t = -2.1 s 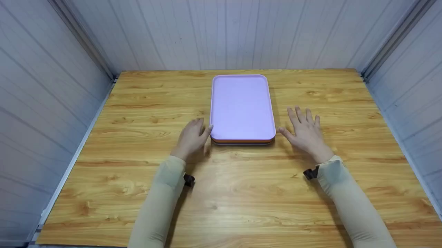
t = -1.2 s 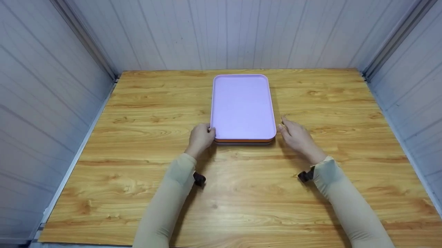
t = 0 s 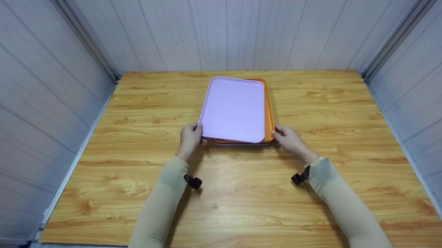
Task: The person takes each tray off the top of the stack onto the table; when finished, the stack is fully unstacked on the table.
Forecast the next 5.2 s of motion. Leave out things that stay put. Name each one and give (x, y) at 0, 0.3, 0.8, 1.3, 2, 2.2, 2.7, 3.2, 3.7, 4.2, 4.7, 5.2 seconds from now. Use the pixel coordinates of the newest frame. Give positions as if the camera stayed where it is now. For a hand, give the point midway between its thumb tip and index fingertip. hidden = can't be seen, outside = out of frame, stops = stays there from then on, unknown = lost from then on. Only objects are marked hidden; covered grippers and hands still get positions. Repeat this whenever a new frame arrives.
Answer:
light purple plastic tray: (233, 110) (232, 109) (224, 105) (204, 105) (190, 105) (187, 104) (176, 105) (163, 107) (156, 109) (148, 112) (140, 112) (136, 115)
left hand: (201, 125) (199, 124) (189, 120) (168, 121) (154, 124) (152, 125) (141, 126) (130, 128) (120, 129) (112, 132) (104, 132) (101, 134)

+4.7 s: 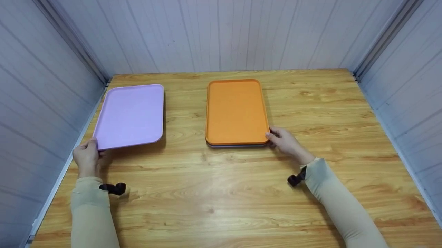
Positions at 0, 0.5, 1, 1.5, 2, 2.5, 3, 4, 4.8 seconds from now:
light purple plastic tray: (131, 116) (127, 118) (126, 118) (124, 119) stops
left hand: (94, 137) (91, 140) (89, 138) (86, 145) (85, 148) (85, 148) (86, 150) (121, 123) (184, 126)

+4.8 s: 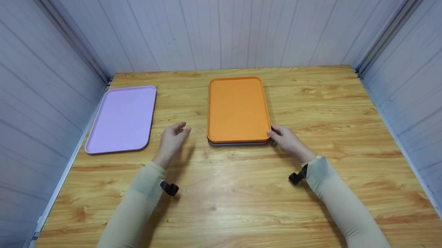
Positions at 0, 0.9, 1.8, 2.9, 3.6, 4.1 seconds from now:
orange plastic tray: (238, 109) (238, 109) (238, 110) (231, 109) (221, 110) (214, 111)
light purple plastic tray: (239, 143) (240, 144) (240, 144) (233, 144) (222, 145) (215, 145)
left hand: (185, 124) (206, 127) (206, 127) (200, 128) (189, 129) (182, 130)
right hand: (267, 125) (266, 125) (265, 125) (258, 126) (248, 125) (240, 126)

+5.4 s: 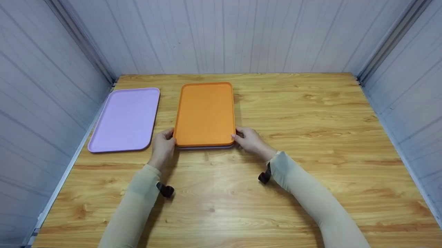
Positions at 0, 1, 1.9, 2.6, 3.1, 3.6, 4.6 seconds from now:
orange plastic tray: (205, 114) (196, 114) (187, 114) (183, 113) stops
light purple plastic tray: (204, 147) (194, 148) (186, 147) (182, 147) stops
left hand: (172, 132) (161, 132) (152, 133) (149, 133) stops
right hand: (229, 129) (220, 129) (212, 127) (208, 127) (206, 128) (206, 127) (203, 131)

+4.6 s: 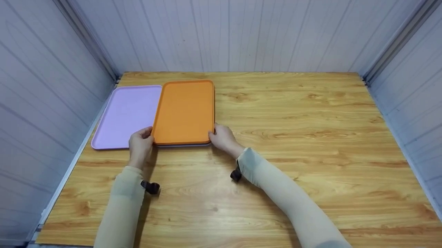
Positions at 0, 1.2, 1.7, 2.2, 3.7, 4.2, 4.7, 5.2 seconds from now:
orange plastic tray: (185, 112) (187, 110) (191, 111) (197, 110) (229, 108) (236, 108) (245, 107) (246, 112)
right hand: (207, 129) (212, 125) (217, 121) (223, 120) (256, 121) (262, 122) (272, 121) (274, 124)

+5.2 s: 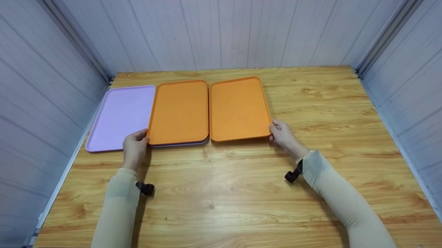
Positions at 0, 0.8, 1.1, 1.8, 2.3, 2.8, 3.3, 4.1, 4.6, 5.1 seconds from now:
right hand: (268, 120) (262, 124) (265, 125) (266, 126) (265, 126) (264, 126) (265, 120) (252, 119) (238, 122) (227, 125)

